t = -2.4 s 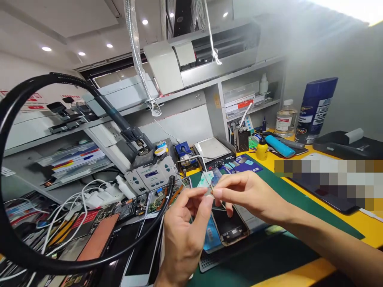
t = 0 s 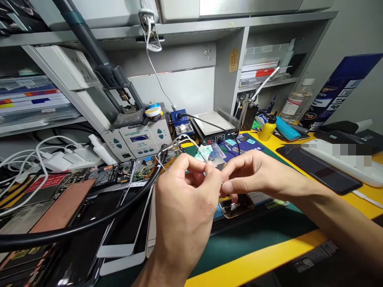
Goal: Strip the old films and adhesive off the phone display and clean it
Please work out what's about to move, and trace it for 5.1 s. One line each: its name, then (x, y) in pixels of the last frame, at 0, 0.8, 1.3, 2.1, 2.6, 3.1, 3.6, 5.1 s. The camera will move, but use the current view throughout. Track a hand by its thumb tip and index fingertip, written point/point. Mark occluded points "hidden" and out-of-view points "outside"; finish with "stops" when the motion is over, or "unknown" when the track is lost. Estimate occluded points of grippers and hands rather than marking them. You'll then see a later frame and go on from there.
thin phone bezel frame: (194, 166) (206, 179) (205, 176) (212, 172) (219, 172) (222, 181) (219, 177) (206, 156)
left hand: (217, 165)/(212, 180) (210, 165)/(210, 178) (209, 166)/(210, 180) (219, 162)/(218, 173) (221, 157)/(218, 170) (220, 156)/(219, 174) (220, 157)/(219, 175) (179, 140)/(183, 151)
right hand: (223, 190)/(218, 189) (224, 193)/(219, 192) (222, 192)/(218, 192) (228, 188)/(228, 194) (234, 182)/(232, 193) (232, 180)/(231, 195) (235, 179)/(236, 192) (230, 167)/(225, 177)

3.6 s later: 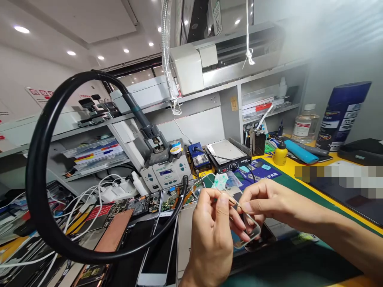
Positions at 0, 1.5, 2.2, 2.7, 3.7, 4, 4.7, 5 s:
thin phone bezel frame: (230, 207) (219, 189) (225, 198) (250, 229) (251, 233) (249, 236) (255, 244) (261, 248)
left hand: (228, 192)/(230, 206) (199, 179)/(202, 186) (205, 182)/(203, 176) (239, 201)/(240, 199) (243, 205)/(248, 214) (243, 204)/(246, 218) (240, 202)/(247, 222) (238, 205)/(249, 223)
right hand: (242, 209)/(247, 221) (239, 199)/(239, 207) (241, 208)/(248, 214) (250, 189)/(247, 192) (246, 206)/(241, 199) (246, 203)/(240, 201) (244, 202)/(238, 203) (245, 205)/(240, 206)

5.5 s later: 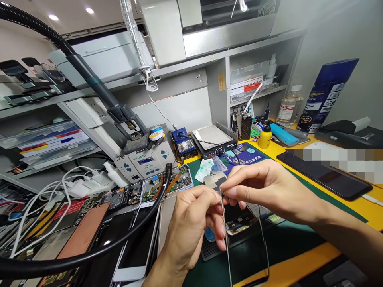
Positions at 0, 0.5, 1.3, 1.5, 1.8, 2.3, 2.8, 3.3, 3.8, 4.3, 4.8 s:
thin phone bezel frame: (244, 239) (246, 239) (249, 236) (250, 236) (252, 236) (256, 236) (249, 223) (238, 202) (232, 180) (238, 189) (248, 204)
left hand: (219, 194)/(224, 211) (220, 192)/(225, 207) (221, 190)/(225, 209) (223, 192)/(225, 210) (222, 190)/(224, 208) (223, 188)/(225, 208) (218, 184)/(222, 199) (216, 183)/(222, 195) (220, 183)/(228, 189) (221, 185)/(228, 199) (220, 182)/(229, 196)
right hand: (227, 194)/(223, 196) (226, 191)/(220, 192) (225, 194)/(227, 200) (226, 193)/(227, 200) (227, 191)/(227, 198) (227, 191)/(229, 197) (229, 174)/(224, 169) (235, 186)/(229, 187) (223, 199)/(222, 195) (226, 197)/(232, 195) (228, 188)/(231, 193)

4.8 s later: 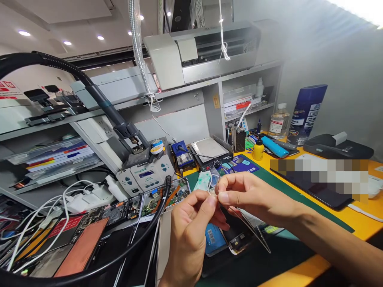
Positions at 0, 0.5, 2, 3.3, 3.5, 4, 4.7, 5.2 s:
thin phone bezel frame: (238, 214) (240, 207) (227, 193) (226, 195) (225, 195) (224, 199) (215, 197) (219, 198)
left hand: (215, 194)/(223, 207) (214, 192)/(220, 202) (209, 191)/(212, 199) (198, 191)/(201, 197) (196, 191)/(199, 196) (193, 184)/(199, 187) (215, 190)/(216, 198) (216, 192)/(217, 199)
right hand: (220, 200)/(225, 204) (215, 190)/(219, 196) (234, 179)/(214, 176) (259, 168)/(215, 159) (265, 167)/(217, 155) (262, 186)/(216, 158) (249, 186)/(211, 164) (219, 184)/(212, 190)

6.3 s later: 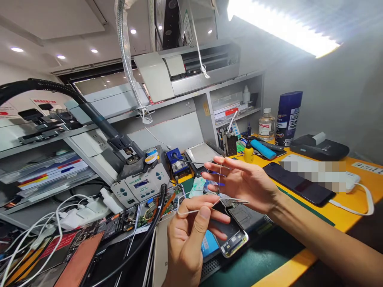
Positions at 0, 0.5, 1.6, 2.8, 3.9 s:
thin phone bezel frame: (209, 199) (212, 199) (211, 204) (200, 203) (192, 202)
left hand: (210, 205)/(215, 205) (209, 204)/(217, 209) (210, 196)/(214, 207) (198, 191)/(199, 196) (181, 189)/(185, 197)
right hand: (223, 159)/(214, 160) (223, 162)/(215, 162) (213, 167)/(209, 170) (213, 169)/(212, 173) (216, 168)/(215, 170)

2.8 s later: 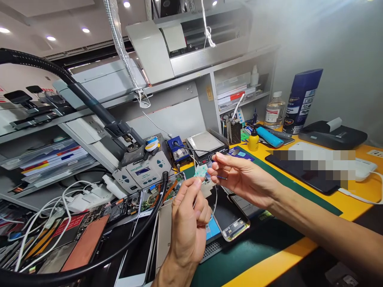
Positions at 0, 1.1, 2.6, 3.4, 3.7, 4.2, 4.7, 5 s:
thin phone bezel frame: (202, 190) (193, 189) (196, 189) (194, 192) (204, 195) (204, 195) (208, 187) (210, 193)
left hand: (200, 178)/(201, 183) (183, 176)/(186, 184) (194, 183)/(201, 198) (187, 181)/(198, 198) (194, 181)/(202, 191) (196, 179)/(201, 190) (206, 186)/(207, 200) (206, 188)/(207, 201)
right hand: (217, 155)/(215, 159) (220, 154)/(218, 157) (220, 155)/(210, 160) (223, 152)/(213, 155) (217, 171)/(208, 161) (204, 196)/(201, 196) (206, 193)/(208, 191) (206, 195)/(207, 193)

